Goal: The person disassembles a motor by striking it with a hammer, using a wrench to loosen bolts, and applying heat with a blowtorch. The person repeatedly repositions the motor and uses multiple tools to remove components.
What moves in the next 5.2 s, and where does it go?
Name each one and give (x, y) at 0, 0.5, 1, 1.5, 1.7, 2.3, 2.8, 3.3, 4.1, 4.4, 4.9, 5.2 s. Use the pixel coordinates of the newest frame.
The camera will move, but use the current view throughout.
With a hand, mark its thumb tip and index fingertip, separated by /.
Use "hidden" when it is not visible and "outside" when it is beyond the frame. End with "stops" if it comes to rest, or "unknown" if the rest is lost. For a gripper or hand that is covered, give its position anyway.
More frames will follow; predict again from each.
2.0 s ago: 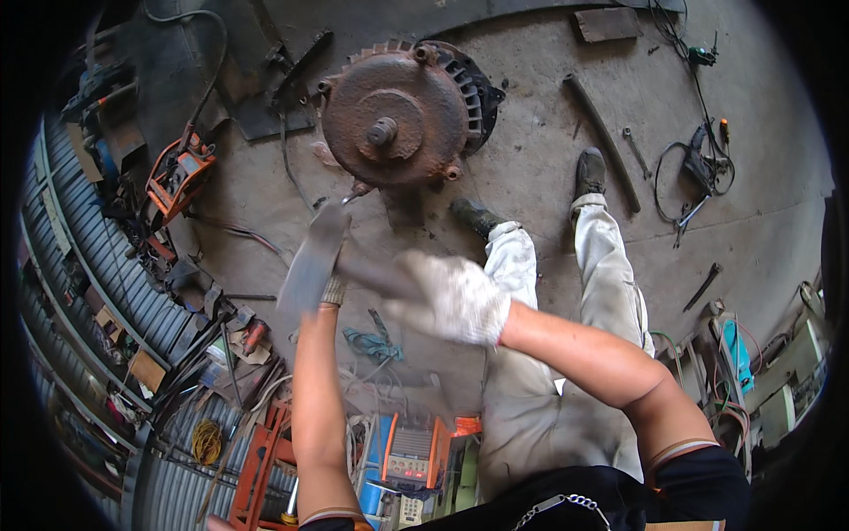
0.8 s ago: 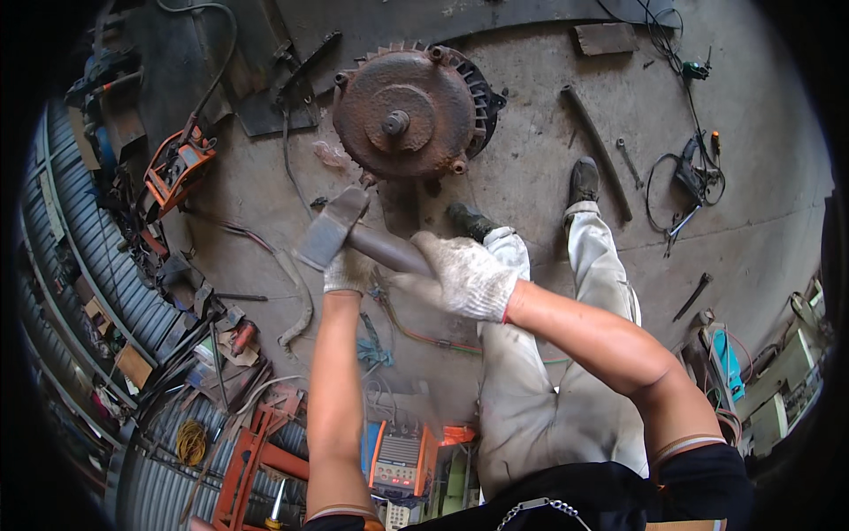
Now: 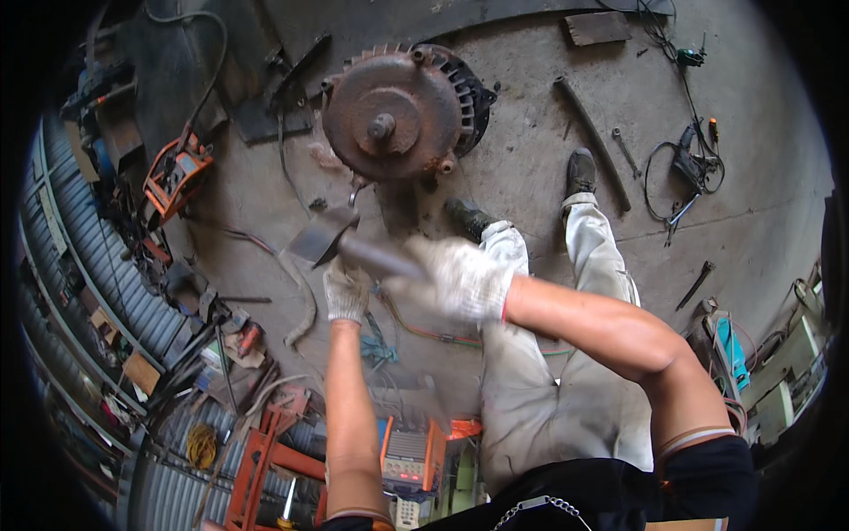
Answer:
sledge hammer with dark handle: (361, 251) (350, 314) (372, 255) (604, 144) (626, 120) (640, 128) stops
large L-shaped hex wrench: (353, 202) (351, 226) (343, 206) (333, 215) (333, 215) (328, 221) hidden hidden hidden (355, 208) (417, 199) (462, 194)
left hand: (355, 253)/(347, 248) (365, 265)/(357, 252) (352, 269)/(342, 250) (336, 231)/(338, 234) (333, 216)/(347, 245) (317, 193)/(343, 218) (329, 225)/(320, 219) (318, 225)/(313, 238) (340, 223)/(331, 220) (346, 194)/(353, 220) (373, 193)/(370, 197) (470, 199)/(461, 186)
right hand: (390, 300)/(416, 272) (399, 339)/(411, 291) (400, 307)/(417, 269) (614, 171)/(620, 172) (635, 132)/(641, 122) (324, 284)/(316, 280) (327, 298)/(317, 288) (333, 302)/(324, 298) (341, 305)/(334, 294) (349, 286)/(345, 276) (358, 278)/(358, 272) (409, 259)/(411, 243)

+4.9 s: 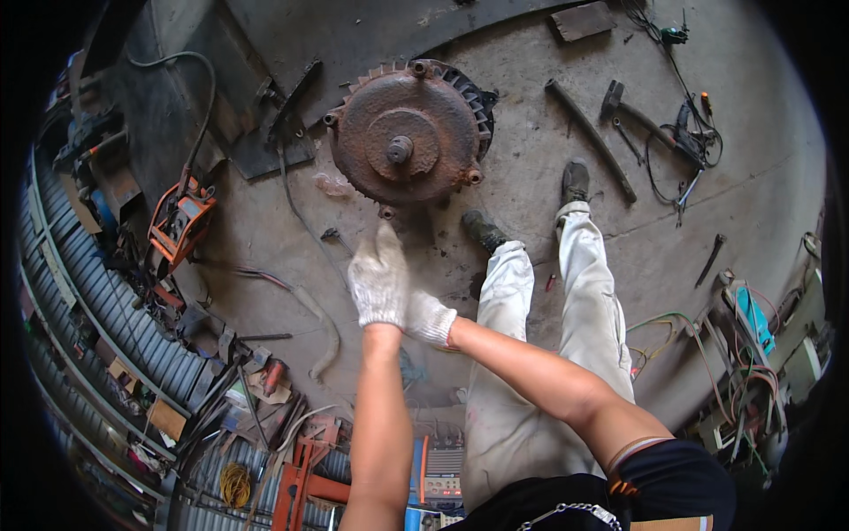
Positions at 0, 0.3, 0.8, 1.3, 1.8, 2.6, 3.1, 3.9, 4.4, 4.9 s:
large L-shaped hex wrench: (434, 222) (479, 212) hidden hidden hidden (500, 215) (499, 135) (653, 152) (643, 178) (653, 163)
left hand: (391, 224)/(387, 227) (491, 217)/(479, 205) (469, 201)/(453, 204) (463, 195)/(445, 205) (468, 183)/(450, 195) (400, 188)/(386, 189) (412, 146)/(391, 145) (391, 95)/(373, 128) (409, 97)/(373, 117) (403, 115)/(377, 129)
right hand: (384, 309)/(383, 302) (433, 283)/(433, 266) (402, 258)/(371, 247) (390, 293)/(391, 271) (417, 284)/(413, 263) (512, 242)/(513, 233) (496, 146)/(504, 140) (662, 162)/(663, 169) (651, 190)/(651, 200) (660, 175)/(660, 190)

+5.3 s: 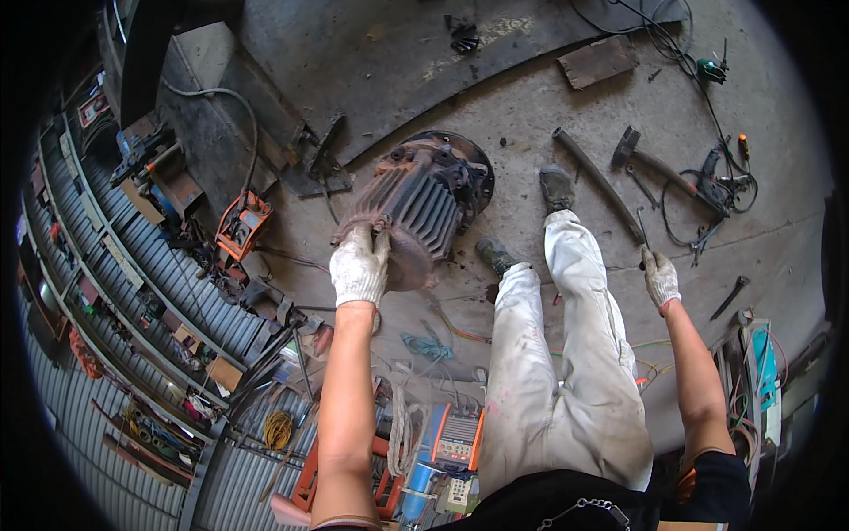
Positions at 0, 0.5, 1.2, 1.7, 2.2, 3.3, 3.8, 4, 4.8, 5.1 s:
large L-shaped hex wrench: (643, 232) (649, 236) (649, 239) (644, 238) (643, 237) (642, 245) (639, 245) (618, 259) (590, 396) (612, 444)
left hand: (387, 230)/(373, 230) (384, 225)/(372, 226) (366, 223)/(373, 240) (392, 269)/(370, 272) (397, 236)/(373, 229) (388, 221)/(374, 233) (388, 244)/(359, 230) (442, 334)/(423, 325) (482, 448)/(480, 444) (516, 478)/(512, 474)
right hand: (644, 251)/(647, 262) (648, 252)/(648, 266) (648, 255)/(647, 271) (643, 254)/(643, 270) (642, 254)/(642, 272) (641, 260)/(639, 275) (637, 262)/(636, 277) (617, 274)/(626, 276) (590, 417)/(606, 413) (613, 465)/(624, 455)

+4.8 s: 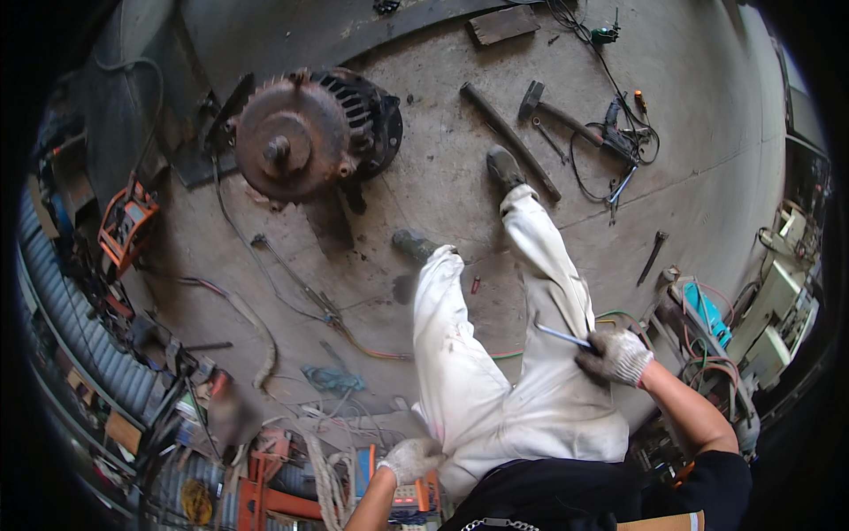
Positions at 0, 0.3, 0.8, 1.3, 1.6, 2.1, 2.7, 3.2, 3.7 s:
large L-shaped hex wrench: (568, 337) (611, 394) (557, 87) (373, 94) (364, 66) (361, 87) (328, 80) (342, 87) (334, 83)
left hand: (445, 460)/(438, 458) (506, 485)/(496, 484) (436, 329)/(423, 328) (435, 281)/(429, 285) (404, 294)/(399, 299) (387, 76)/(377, 58) (319, 65)/(301, 66) (349, 82)/(327, 73) (319, 81)/(306, 83)
right hand: (580, 359)/(594, 353) (627, 412)/(630, 402) (517, 131)/(509, 126) (360, 82)/(366, 74) (359, 94)/(354, 79) (353, 103)/(338, 87) stops

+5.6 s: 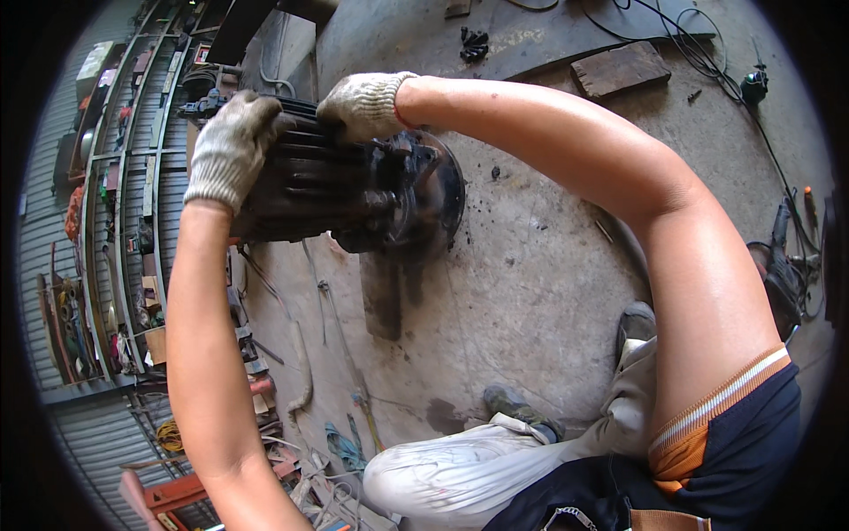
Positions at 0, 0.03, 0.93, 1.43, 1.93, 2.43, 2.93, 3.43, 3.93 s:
left hand: (283, 117)/(275, 100) (282, 115)/(274, 100) (282, 111)/(277, 110) (289, 104)/(279, 108) (277, 97)/(270, 104) (288, 116)/(277, 100) (294, 109)/(280, 97) (292, 101)/(279, 105) (303, 125)/(293, 114)

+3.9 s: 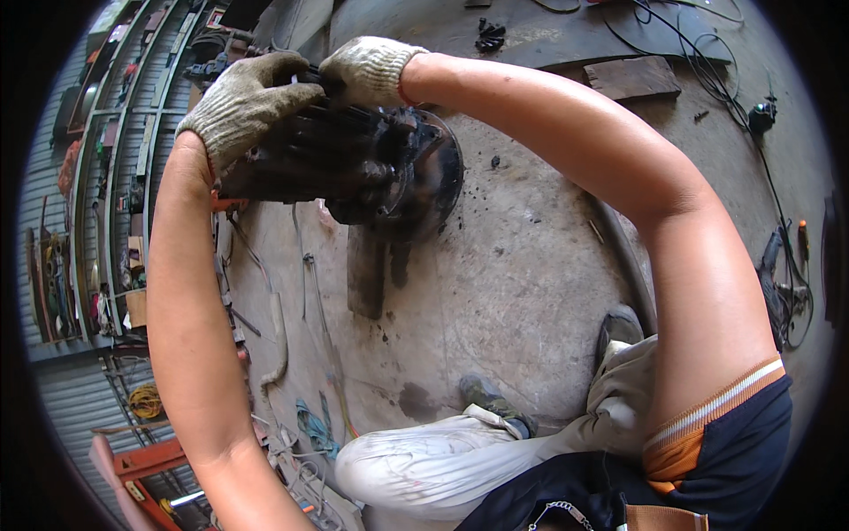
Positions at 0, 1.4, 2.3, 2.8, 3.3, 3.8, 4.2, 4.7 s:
large L-shaped hex wrench: (314, 72) (323, 79) (321, 75) (312, 79) (312, 77) (307, 105) (303, 184) (313, 183)
left hand: (315, 84)/(305, 74) (306, 46)/(291, 65) (292, 55)/(284, 61) (305, 74)/(287, 66) (298, 70)/(290, 65) (284, 92)/(279, 78) (290, 195)/(274, 177) (298, 202)/(284, 186)
right hand: (337, 101)/(328, 84) (347, 93)/(336, 81) (346, 89)/(337, 80) (340, 91)/(337, 81) (334, 92)/(335, 80) (331, 109)/(333, 95) (316, 200)/(312, 180) (340, 203)/(333, 186)

